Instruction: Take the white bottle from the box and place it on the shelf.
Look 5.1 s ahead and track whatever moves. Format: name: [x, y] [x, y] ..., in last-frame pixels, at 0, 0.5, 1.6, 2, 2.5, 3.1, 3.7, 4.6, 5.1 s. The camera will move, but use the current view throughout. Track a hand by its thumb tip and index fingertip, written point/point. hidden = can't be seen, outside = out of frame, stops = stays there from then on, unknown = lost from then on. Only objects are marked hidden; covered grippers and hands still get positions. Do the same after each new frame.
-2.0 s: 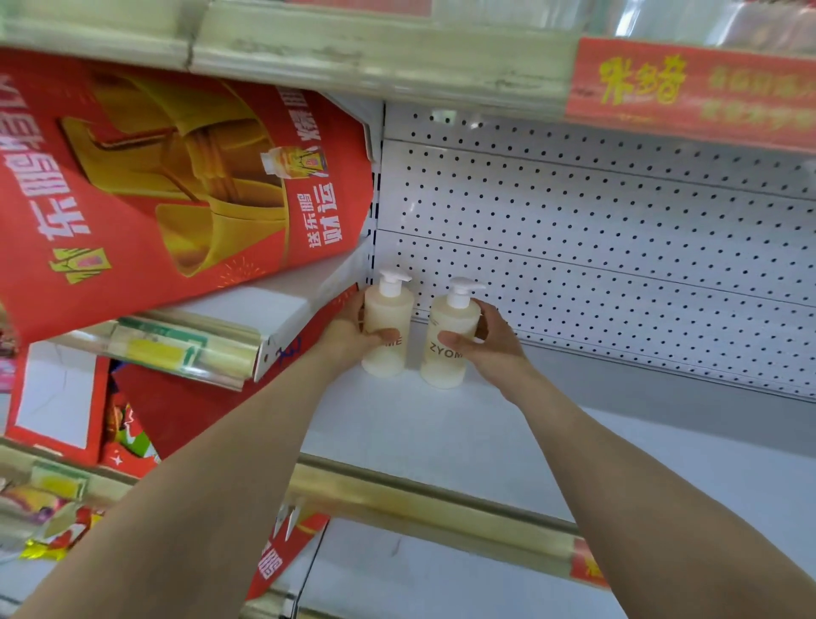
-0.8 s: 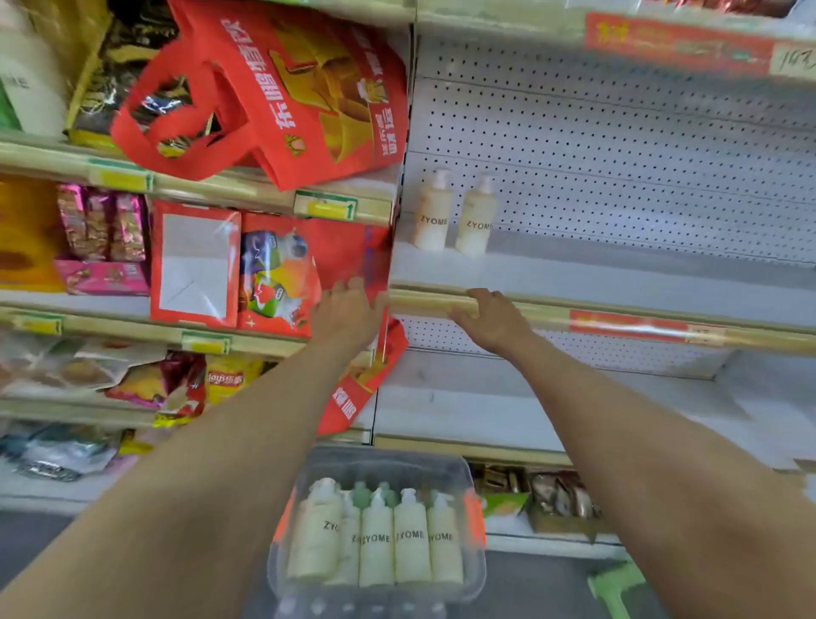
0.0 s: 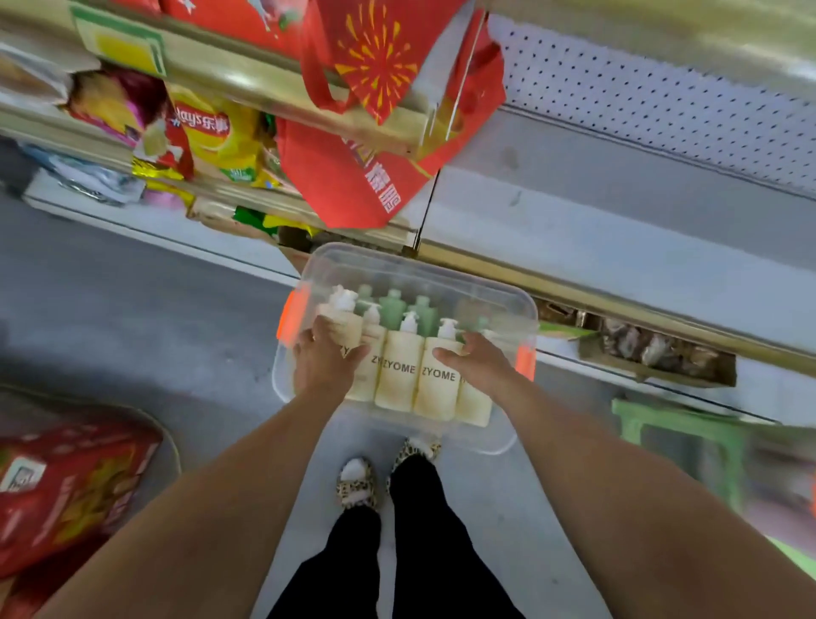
white ZYOME pump bottle: [335, 332] [336, 339] [470, 259] outside outside outside outside outside outside
white ZYOME pump bottle: [476, 389] [476, 378] [567, 312] outside outside outside hidden outside outside
left hand: [366, 348]/[324, 324] [364, 360]/[314, 341] [503, 316]/[485, 266] outside outside outside unknown
right hand: [432, 349]/[461, 334] [419, 365]/[453, 347] [570, 292]/[619, 241] unknown

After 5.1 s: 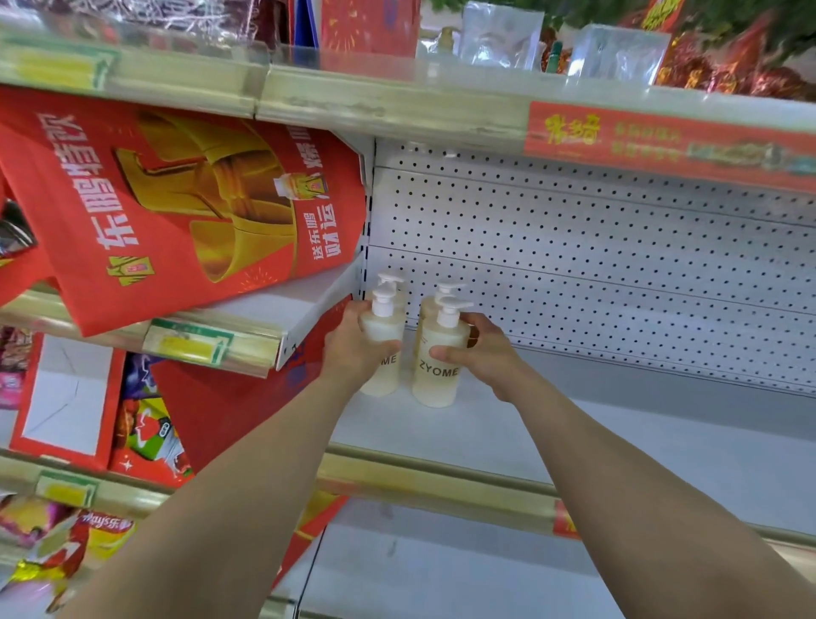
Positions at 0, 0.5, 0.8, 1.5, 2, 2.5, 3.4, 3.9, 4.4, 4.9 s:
white ZYOME pump bottle: outside outside outside outside outside outside outside outside [466, 544] [516, 405]
white ZYOME pump bottle: outside outside outside outside outside outside outside outside [351, 570] [412, 416]
left hand: [400, 344]/[371, 310] [397, 355]/[369, 309] [391, 371]/[361, 317] [254, 449]/[238, 392] [225, 606]/[219, 568] outside outside outside [354, 592]/[369, 545] [418, 419]/[416, 406]
right hand: [430, 353]/[450, 318] [428, 358]/[451, 334] [433, 346]/[480, 312] [341, 487]/[401, 420] outside/[361, 575] outside outside outside [454, 495]/[472, 494] [501, 377]/[530, 363]

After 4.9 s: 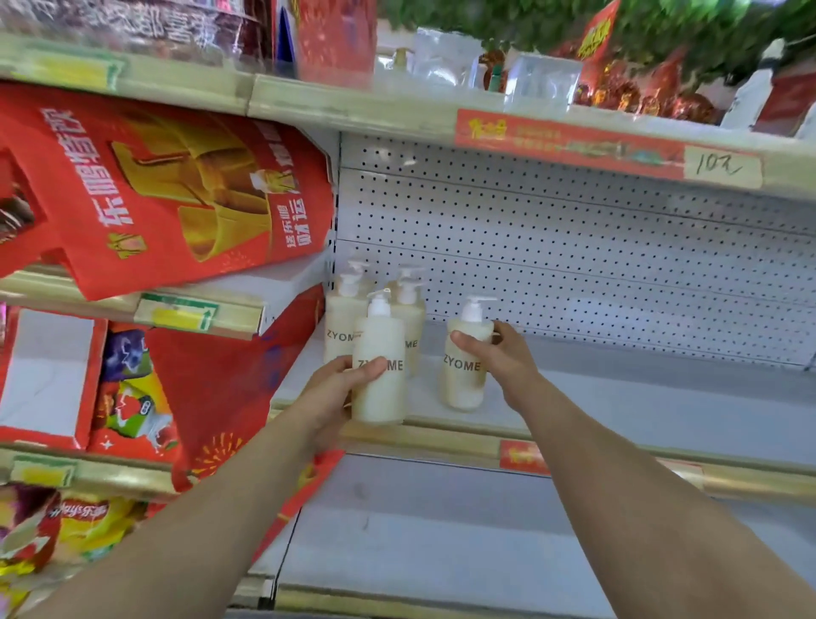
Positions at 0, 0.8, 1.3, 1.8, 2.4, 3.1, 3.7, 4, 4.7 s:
white ZYOME pump bottle: [467, 361] [447, 320] [449, 322] [445, 297] stops
white ZYOME pump bottle: [379, 366] [394, 346] [412, 353] [447, 322] [452, 311] [453, 341] stops
left hand: [384, 364]/[382, 362] [401, 345]/[394, 336] [421, 353]/[408, 342] [462, 319]/[446, 318] [455, 288]/[432, 295] [421, 318]/[419, 300] [423, 326]/[418, 299] [384, 313]/[380, 274] [229, 423]/[222, 389]
right hand: [452, 336]/[478, 328] [435, 306]/[456, 299] [435, 306]/[460, 301] [463, 269]/[447, 293] [457, 280]/[451, 289] [448, 328]/[462, 303] [449, 330]/[461, 315] [443, 305]/[471, 266] [299, 439]/[346, 399]

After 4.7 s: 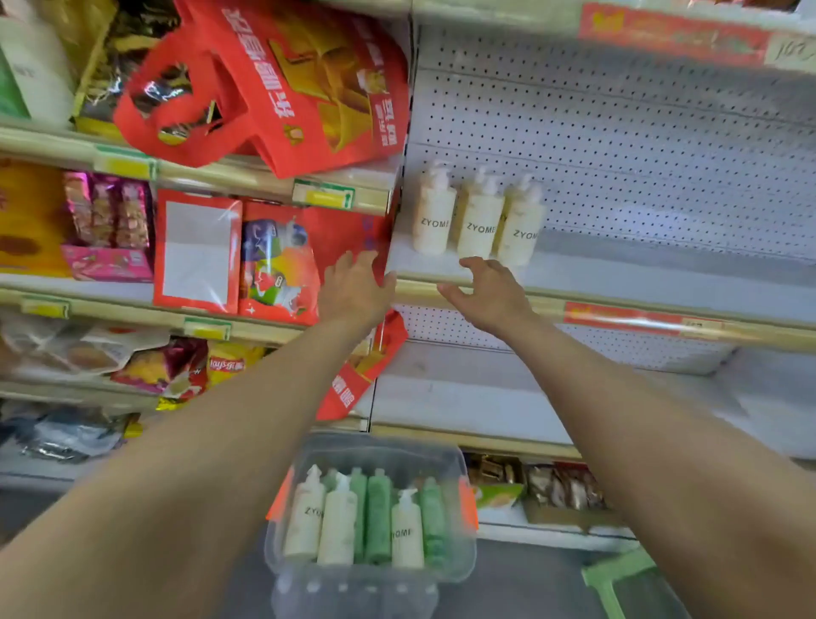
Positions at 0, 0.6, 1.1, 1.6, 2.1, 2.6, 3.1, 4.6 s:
white ZYOME pump bottle: [407, 532] [407, 532] [404, 535] [404, 537] [407, 527] [437, 438] [473, 274] [439, 221]
white ZYOME pump bottle: [338, 525] [338, 525] [340, 523] [365, 525] [365, 522] [379, 437] [398, 323] [473, 247]
left hand: [388, 273]/[371, 253] [345, 490]/[319, 484] [346, 527]/[324, 520] [378, 520]/[353, 524] [370, 513]/[352, 525] [371, 430]/[388, 434] [413, 330]/[409, 327] [485, 252]/[468, 247]
right hand: [441, 282]/[464, 260] [395, 476]/[413, 471] [400, 524]/[409, 534] [392, 530]/[415, 530] [397, 527]/[405, 517] [432, 427]/[440, 425] [472, 258]/[480, 249] [481, 226]/[474, 224]

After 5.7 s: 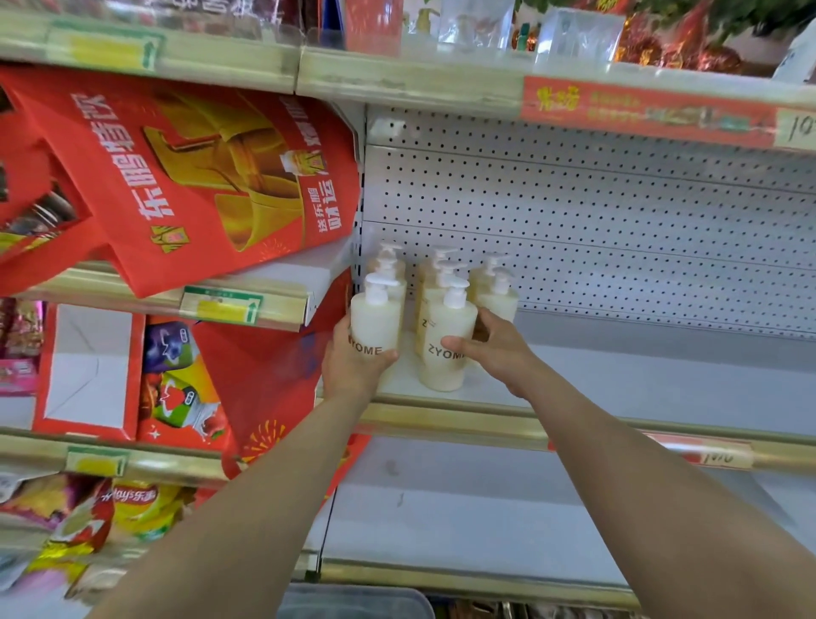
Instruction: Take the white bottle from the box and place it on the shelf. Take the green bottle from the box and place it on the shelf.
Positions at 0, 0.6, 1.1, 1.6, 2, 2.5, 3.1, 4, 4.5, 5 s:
white ZYOME pump bottle: outside outside outside outside outside outside outside [267, 575] [374, 455] [510, 372]
green bottle: outside outside outside outside outside outside outside [341, 614] [479, 506] [625, 380]
left hand: [399, 354]/[355, 315] [348, 357]/[320, 339] [267, 382]/[231, 327] [247, 532]/[220, 501] outside outside outside [291, 613]/[284, 572] [412, 498]/[392, 447] [539, 405]/[502, 362]
right hand: [442, 340]/[454, 315] [433, 340]/[464, 291] [340, 394]/[380, 336] [324, 531]/[358, 494] outside outside outside [321, 602]/[324, 600] [448, 483]/[451, 460] [604, 351]/[590, 340]

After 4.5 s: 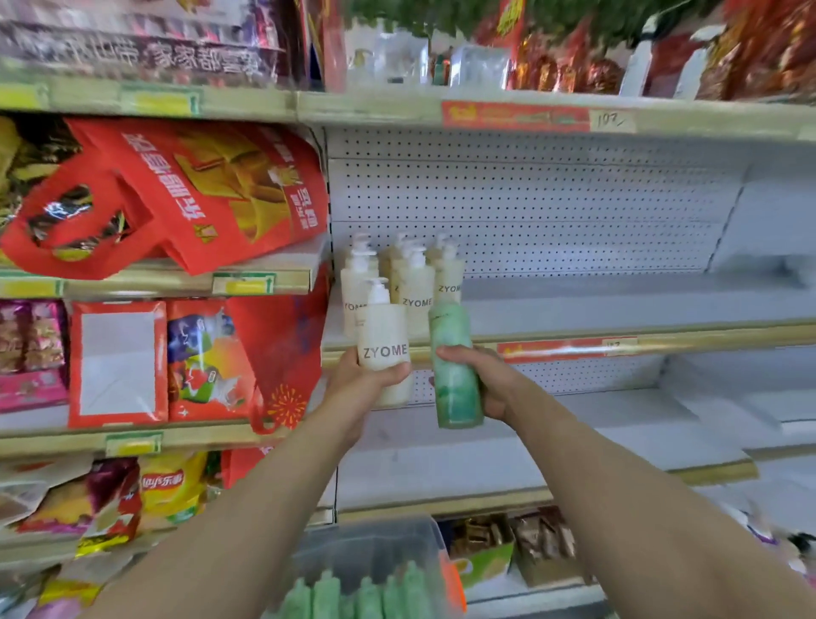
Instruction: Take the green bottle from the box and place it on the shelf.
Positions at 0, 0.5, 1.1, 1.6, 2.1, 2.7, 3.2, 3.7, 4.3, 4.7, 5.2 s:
white ZYOME pump bottle: [383, 350] [459, 301] [456, 297] [466, 290] [467, 292] [468, 291] [471, 287] [463, 291] [463, 291] [463, 291] hidden
green bottle: [454, 364] [535, 284] [544, 262] [523, 262] [499, 261] [484, 257] [479, 250] [479, 250] [479, 250] hidden hidden
left hand: [411, 370]/[392, 349] [486, 317]/[457, 296] [482, 312]/[452, 294] [491, 283]/[449, 252] [484, 276]/[457, 262] [485, 277]/[460, 264] [486, 272]/[461, 258] [427, 244]/[400, 212] [354, 329]/[328, 310] [327, 497]/[300, 483] outside/[311, 618]
right hand: [433, 358]/[433, 357] [520, 270]/[514, 272] [530, 258]/[521, 252] [509, 260]/[506, 251] [482, 267]/[488, 250] [468, 264]/[473, 249] [474, 258]/[490, 241] [482, 240]/[492, 207] [404, 331]/[421, 299] [390, 482]/[406, 456] [392, 601]/[423, 595]

